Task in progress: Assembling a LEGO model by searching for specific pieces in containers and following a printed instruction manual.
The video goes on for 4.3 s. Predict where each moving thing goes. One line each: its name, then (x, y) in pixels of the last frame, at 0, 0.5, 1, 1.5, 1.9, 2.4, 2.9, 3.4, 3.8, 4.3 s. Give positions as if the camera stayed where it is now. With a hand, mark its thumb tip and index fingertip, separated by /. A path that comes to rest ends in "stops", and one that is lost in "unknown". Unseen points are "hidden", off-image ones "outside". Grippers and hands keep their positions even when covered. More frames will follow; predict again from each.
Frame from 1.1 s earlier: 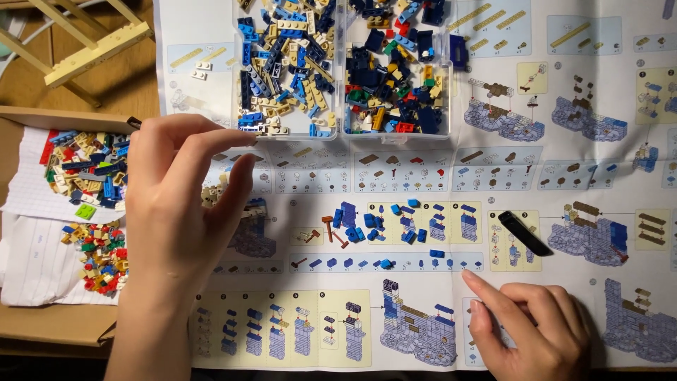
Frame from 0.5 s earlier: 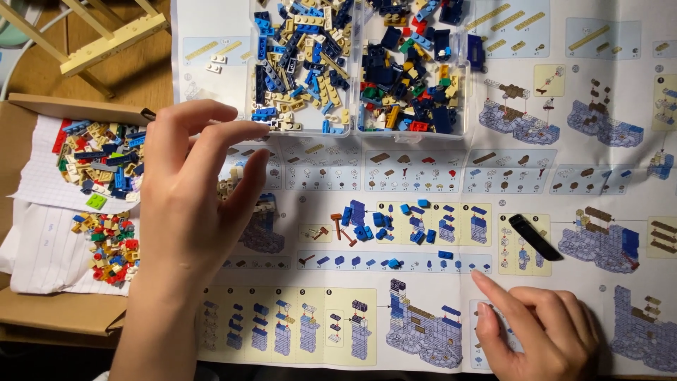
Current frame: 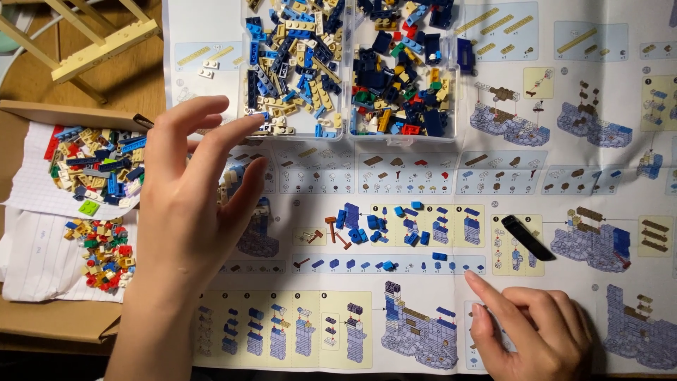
left hand: (257, 158)/(255, 122) (265, 161)/(265, 125) (273, 164)/(275, 121) (278, 174)/(288, 137) (277, 173)/(287, 138) (283, 169)/(283, 136) (285, 169)/(285, 135) (286, 170)/(284, 136) (287, 175)/(285, 142) (291, 177)/(285, 140)
right hand: (484, 299)/(472, 275) (484, 297)/(476, 276) (493, 303)/(491, 273) (546, 285)/(530, 224) (459, 56)/(456, 45) (456, 35)/(467, 53) (444, 49)/(463, 55) (453, 56)/(478, 57) (450, 52)/(480, 62) (511, 192)/(502, 189)

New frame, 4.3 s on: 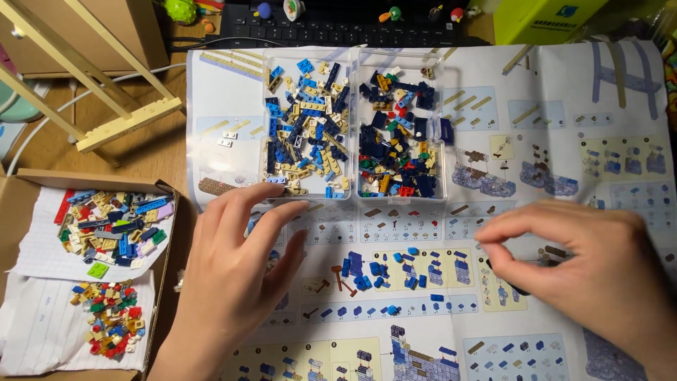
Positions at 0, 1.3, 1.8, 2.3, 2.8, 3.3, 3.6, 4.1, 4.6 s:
tiny blue LEGO piece: hidden hidden hidden hidden hidden hidden hidden (437, 204) (485, 232)
right hand: (489, 241)/(482, 239) (470, 201)/(451, 201) (464, 204)/(450, 198) (452, 206)/(444, 196) (443, 208)/(442, 201) (442, 211)/(443, 205) (442, 212)/(447, 202) (436, 214)/(447, 208) (482, 238)/(485, 229)

